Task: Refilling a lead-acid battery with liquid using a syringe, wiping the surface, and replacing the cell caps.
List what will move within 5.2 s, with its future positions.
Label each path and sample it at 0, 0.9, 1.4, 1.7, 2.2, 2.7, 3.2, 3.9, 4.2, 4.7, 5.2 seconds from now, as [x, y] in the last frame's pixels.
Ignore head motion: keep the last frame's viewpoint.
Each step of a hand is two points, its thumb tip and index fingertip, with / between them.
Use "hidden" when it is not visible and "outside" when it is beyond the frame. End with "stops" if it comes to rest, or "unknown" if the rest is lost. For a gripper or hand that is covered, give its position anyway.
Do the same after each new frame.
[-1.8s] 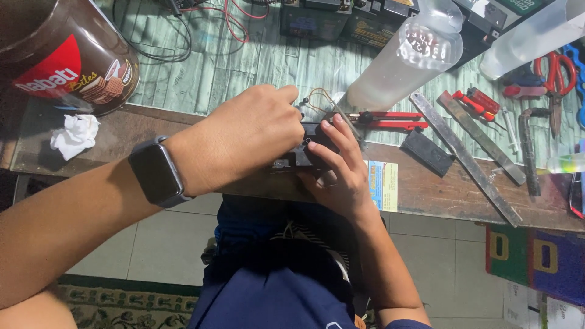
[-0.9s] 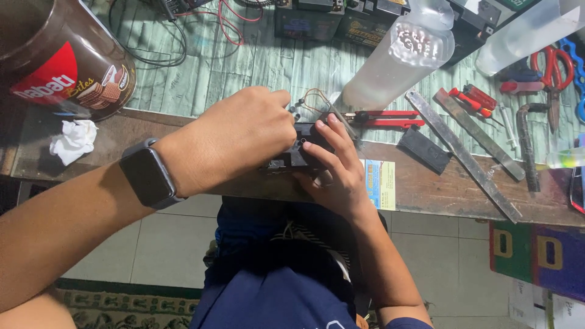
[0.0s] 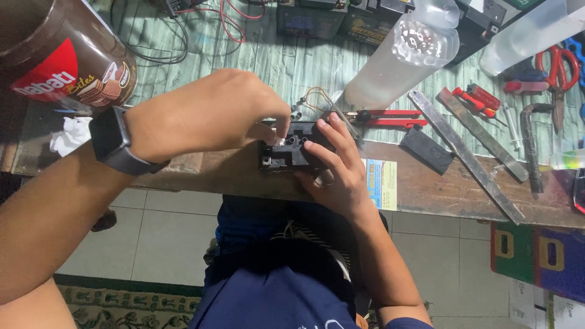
small white tissue wad: [281, 142] [266, 93] [254, 91] stops
left hand: [267, 137]/[272, 141] [266, 99]/[261, 89] [279, 147]/[270, 120] [283, 171]/[267, 133] [279, 170]/[269, 138] [279, 176]/[274, 136] [279, 89]/[280, 86] [281, 166]/[279, 114] [273, 185]/[281, 117] [277, 122]/[271, 122] [292, 113]/[289, 111]
right hand: [298, 168]/[308, 145] [297, 174]/[316, 140] [309, 177]/[320, 139] [311, 177]/[321, 140] [310, 176]/[320, 141] [314, 176]/[326, 138] [375, 192]/[405, 165] [303, 164]/[349, 115] [303, 177]/[348, 117] [385, 178]/[385, 138] [323, 89]/[322, 89]

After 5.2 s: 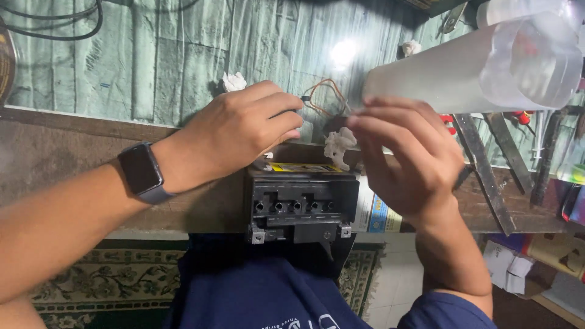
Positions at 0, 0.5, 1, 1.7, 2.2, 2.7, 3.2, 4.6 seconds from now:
small black cell cap: hidden hidden hidden [341, 113] [336, 146] [331, 177] [326, 206] [333, 205]
small black cell cap: hidden hidden hidden [289, 111] [280, 106] [278, 98] [275, 87] [279, 96]
left hand: [295, 127]/[291, 126] [274, 109]/[281, 123] [287, 123]/[286, 122] [288, 122]/[283, 116] [279, 108]/[274, 109] [257, 83]/[248, 80] [283, 106]/[274, 85] [287, 118]/[276, 97]
right hand: [356, 123]/[353, 121] [311, 111]/[304, 107] [304, 114]/[305, 112] [345, 117]/[348, 115] [358, 219]/[353, 209] [351, 223]/[351, 215] [332, 223]/[327, 215] [333, 209]/[325, 189]

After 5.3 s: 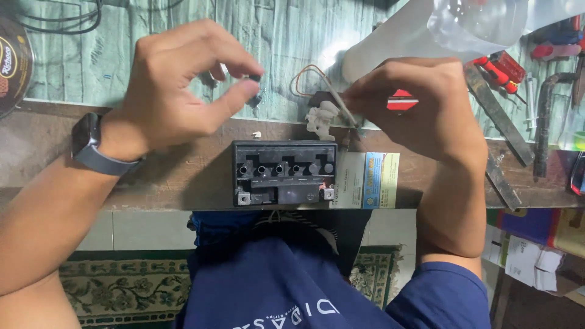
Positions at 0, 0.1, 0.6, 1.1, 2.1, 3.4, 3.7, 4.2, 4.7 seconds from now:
small white tissue wad: [220, 70] [220, 70] [220, 70] [220, 70] hidden hidden [194, 102] hidden hidden
damp greyish tissue wad: [322, 120] [322, 120] [316, 126] [299, 109] [262, 71] [248, 65] [254, 102] [260, 108] [262, 97]
small black cell cap: [254, 78] [267, 112] [303, 166] [297, 169] stops
left hand: [257, 77]/[255, 72] [270, 113]/[269, 111] [299, 172]/[299, 166] [297, 169]/[314, 129] [241, 89]/[237, 84] [224, 108]/[222, 107] [171, 84]/[162, 113] [227, 75]/[234, 90] [239, 92]/[241, 98]
right hand: [344, 100]/[353, 100] [343, 105]/[340, 105] [321, 124]/[315, 117] [318, 119]/[322, 125] [267, 75]/[258, 79] [249, 65]/[247, 69] [251, 104]/[253, 106] [261, 112]/[264, 115] [272, 98]/[273, 107]

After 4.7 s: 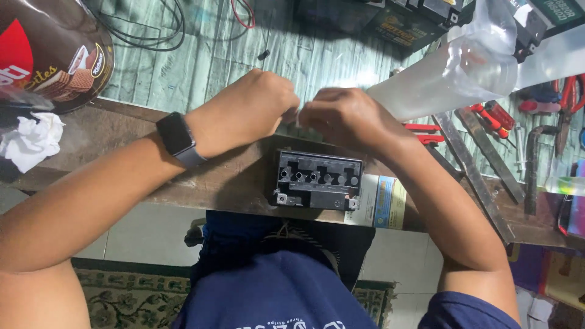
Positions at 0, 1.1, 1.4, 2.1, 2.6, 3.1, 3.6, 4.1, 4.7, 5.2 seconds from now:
small white tissue wad: hidden hidden [300, 99] hidden hidden hidden [317, 137] [318, 126] [314, 124] hidden
damp greyish tissue wad: [298, 117] [308, 127] [360, 85] [363, 97] [360, 101] [352, 120] hidden hidden [359, 124] [358, 125]
left hand: [281, 110]/[282, 115] [298, 101]/[298, 106] [296, 100]/[297, 84] [285, 114]/[323, 94] [268, 132]/[293, 122] [343, 113]/[377, 111] [305, 129]/[302, 126] [308, 132]/[312, 130] [307, 129]/[297, 128] [299, 55]/[308, 75]
right hand: [310, 118]/[310, 125] [311, 123]/[318, 134] [360, 88]/[367, 81] [364, 102]/[370, 101] [362, 107]/[366, 105] [352, 114]/[369, 113] [321, 135]/[317, 128] [325, 130]/[324, 126] [337, 114]/[336, 114] [334, 112]/[340, 118]

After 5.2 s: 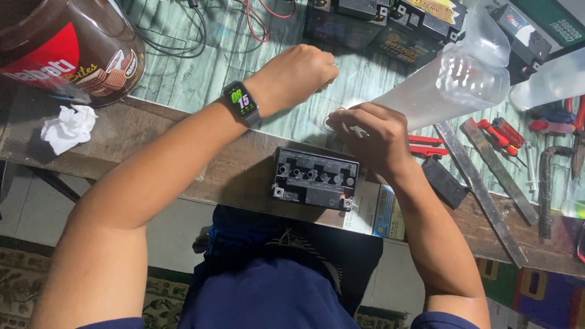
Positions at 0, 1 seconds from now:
left hand: [303, 68]/[310, 85] [316, 97]/[317, 94]
right hand: [330, 117]/[335, 121] [326, 128]/[321, 127]

